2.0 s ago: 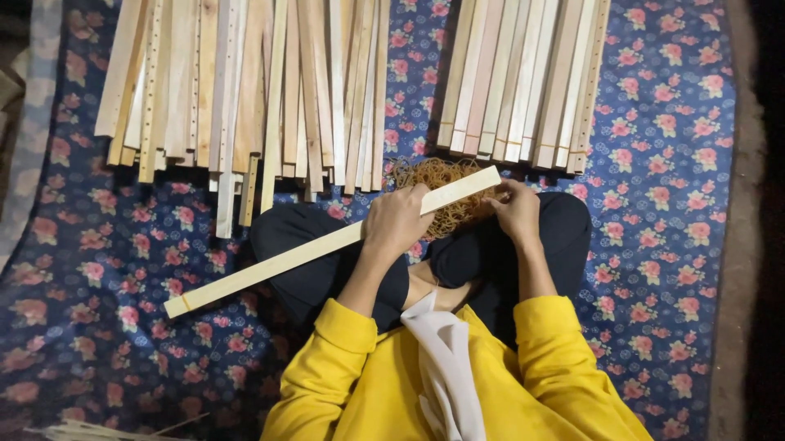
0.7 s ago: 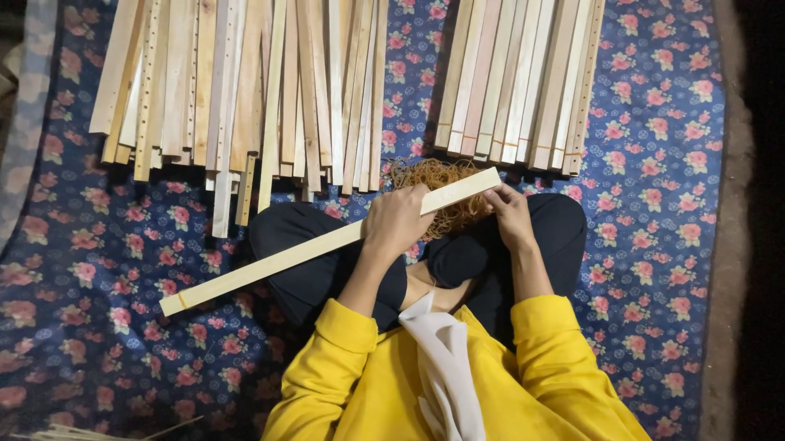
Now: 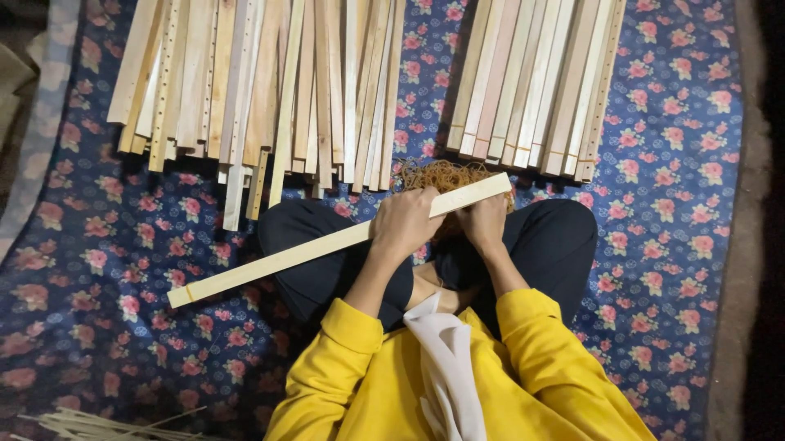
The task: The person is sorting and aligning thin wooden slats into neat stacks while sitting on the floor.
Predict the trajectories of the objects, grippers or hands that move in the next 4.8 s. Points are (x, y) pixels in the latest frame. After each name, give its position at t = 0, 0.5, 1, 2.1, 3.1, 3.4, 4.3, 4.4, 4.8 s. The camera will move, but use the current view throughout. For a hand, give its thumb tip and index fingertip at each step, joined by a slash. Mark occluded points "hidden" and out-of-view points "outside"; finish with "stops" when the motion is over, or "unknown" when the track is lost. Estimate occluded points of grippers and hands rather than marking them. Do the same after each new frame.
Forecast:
bundle of wooden slats: (340, 240) (338, 242) (334, 242) (333, 239) (337, 248) (336, 251) (330, 251) (329, 251) (312, 227)
rubber band: hidden hidden hidden (477, 220) (486, 219) (485, 219) (484, 236) (484, 238) hidden
left hand: (437, 216)/(429, 205) (436, 216)/(429, 206) (435, 220)/(430, 208) (438, 216)/(426, 206) (439, 238)/(431, 226) (439, 240)/(431, 227) (434, 251)/(431, 238) (433, 251)/(432, 238) (432, 266)/(439, 254)
right hand: (458, 207)/(472, 196) (484, 201)/(484, 197) (494, 197)/(497, 177) (515, 277)/(501, 282) (508, 227)/(512, 202) (496, 224)/(500, 193) (481, 253)/(481, 227) (480, 257)/(480, 232) (458, 277)/(468, 261)

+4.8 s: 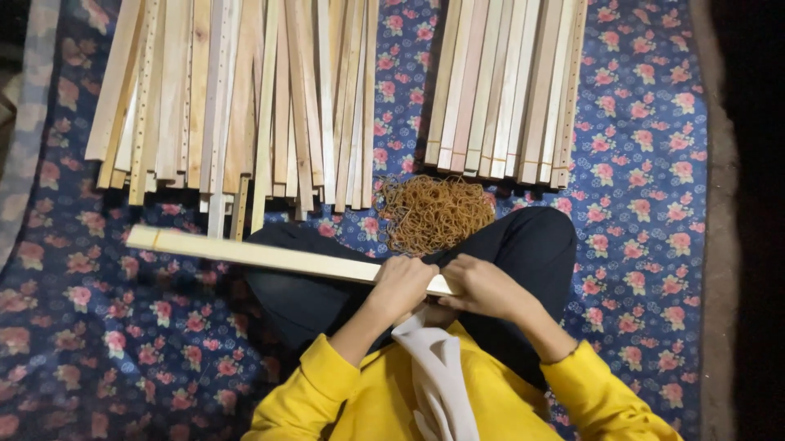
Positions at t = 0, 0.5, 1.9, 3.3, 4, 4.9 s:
bundle of wooden slats: (294, 261) (496, 57) (527, 52) stops
bundle of wooden slats: hidden hidden hidden (253, 46) (291, 51) (323, 85)
left hand: (420, 289)/(425, 276) (499, 144)/(518, 112) (373, 181)/(417, 175) (267, 140)/(249, 136) (332, 162)/(317, 165) (330, 213)/(335, 213)
right hand: (445, 301)/(453, 284) (494, 180)/(511, 165) (407, 206)/(416, 170) (311, 166)/(312, 164) (345, 156)/(342, 173) (325, 154)/(327, 153)

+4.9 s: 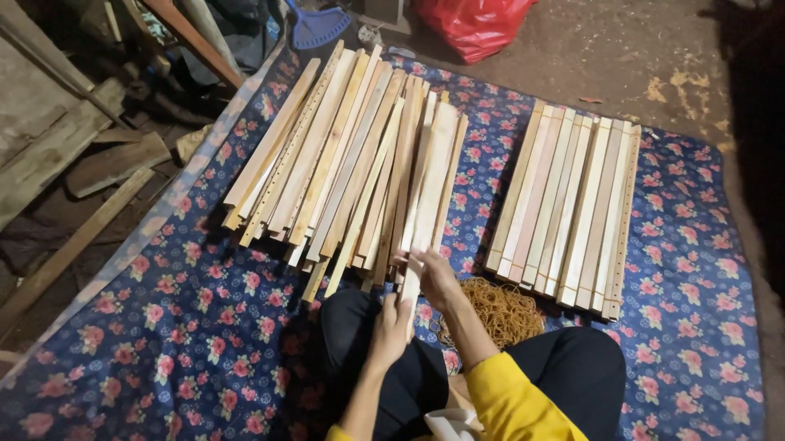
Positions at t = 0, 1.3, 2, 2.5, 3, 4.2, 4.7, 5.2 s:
bundle of wooden slats: (428, 202) (423, 316) (415, 321) (418, 320) (413, 322) (392, 344) stops
left hand: (406, 303)/(409, 305) (470, 317)/(459, 295) (473, 330)/(450, 312) (474, 329)/(455, 312) (481, 329)/(473, 309) (508, 342)/(487, 323) stops
right hand: (415, 253)/(414, 252) (508, 287)/(524, 281) (579, 289)/(584, 280) (587, 293)/(586, 287) (580, 296)/(585, 291) (585, 306)/(552, 313) (586, 297)/(550, 303) (549, 306)/(537, 286)

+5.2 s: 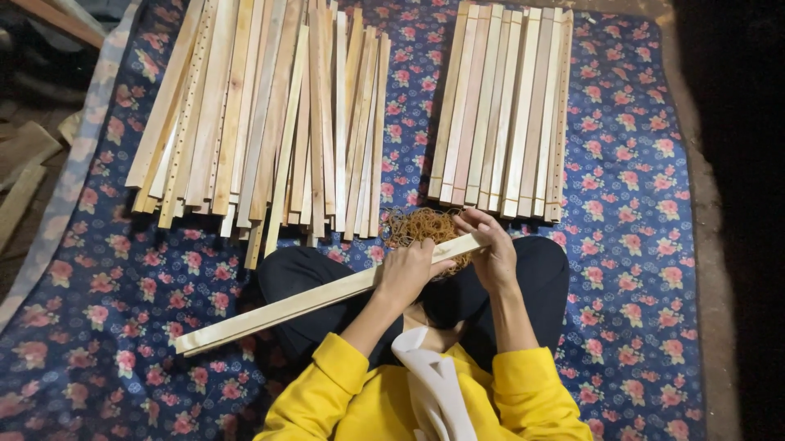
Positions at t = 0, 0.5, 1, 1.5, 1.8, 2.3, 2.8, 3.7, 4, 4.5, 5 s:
left hand: (452, 266)/(425, 255) (450, 269)/(426, 256) (445, 269)/(422, 253) (435, 269)/(419, 257) (426, 267)/(419, 257) (427, 270)/(420, 256) (428, 269)/(422, 257) (435, 258)/(422, 246) (424, 248)/(418, 237) (426, 251)/(416, 241) (433, 260)/(425, 250)
right hand: (482, 226)/(470, 208) (483, 222)/(470, 211) (478, 217)/(469, 203) (447, 249)/(454, 242) (444, 254)/(455, 259) (470, 257)/(471, 251) (471, 260)/(473, 259) (449, 245)/(453, 239) (431, 262)/(431, 264) (467, 253)/(476, 229) (476, 235)/(476, 225)

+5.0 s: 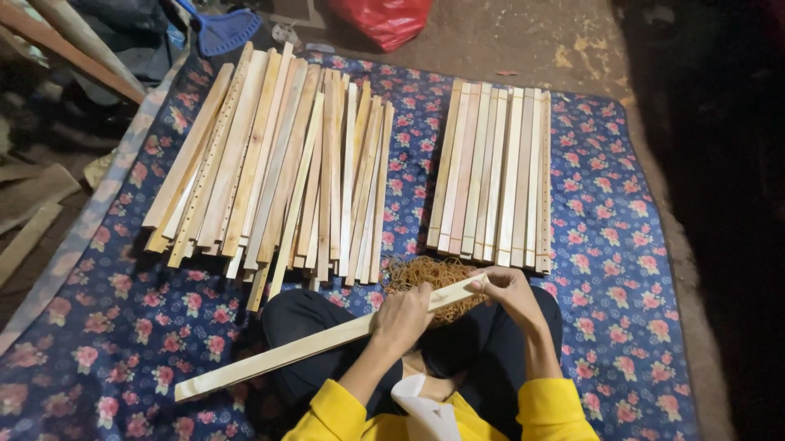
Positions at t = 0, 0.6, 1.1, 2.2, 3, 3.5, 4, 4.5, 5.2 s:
bundle of wooden slats: (334, 337) (332, 339) (325, 338) (475, 200) (370, 319) (358, 323) (358, 327) (325, 334) (321, 338)
rubber band: (478, 284) (460, 298) (462, 313) hidden (248, 366) (238, 358) (235, 364) (204, 399) (195, 403)
left hand: (431, 309)/(422, 298) (429, 316)/(422, 304) (427, 325)/(426, 314) (444, 268)/(434, 253) (374, 330)/(364, 289) (459, 301)/(453, 285) (446, 309)/(439, 290) (409, 299)/(397, 288) (406, 305)/(395, 290)
right hand: (472, 285)/(471, 275) (463, 294)/(467, 287) (461, 326)/(462, 298) (432, 341)/(431, 299) (489, 270)/(511, 255) (495, 278)/(503, 266) (496, 279)/(498, 263) (458, 298)/(457, 292) (417, 312)/(419, 308)

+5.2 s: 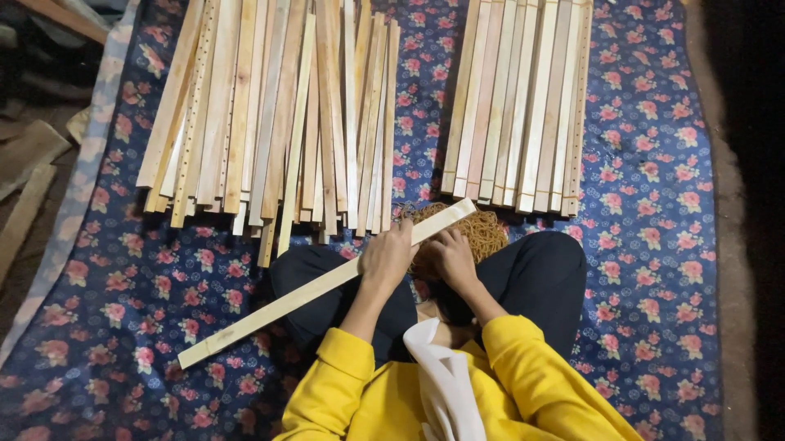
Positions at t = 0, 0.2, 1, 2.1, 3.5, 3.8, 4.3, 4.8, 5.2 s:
bundle of wooden slats: (328, 283) (322, 282) (318, 282) (322, 273) (340, 266) (340, 268) (339, 267) (342, 268) (345, 268)
left hand: (415, 247)/(403, 233) (414, 251)/(404, 235) (414, 248)/(403, 235) (412, 244)/(405, 230) (433, 250)/(413, 238) (434, 249)/(412, 239) (434, 235)/(413, 228) (432, 250)/(418, 235) (431, 250)/(415, 238)
right hand: (427, 253)/(429, 250) (424, 253)/(428, 249) (437, 245)/(441, 237) (430, 241)/(427, 236) (458, 217)/(460, 227) (464, 223)/(458, 226) (486, 274)/(488, 292) (481, 240)/(479, 227) (482, 221)/(475, 213)

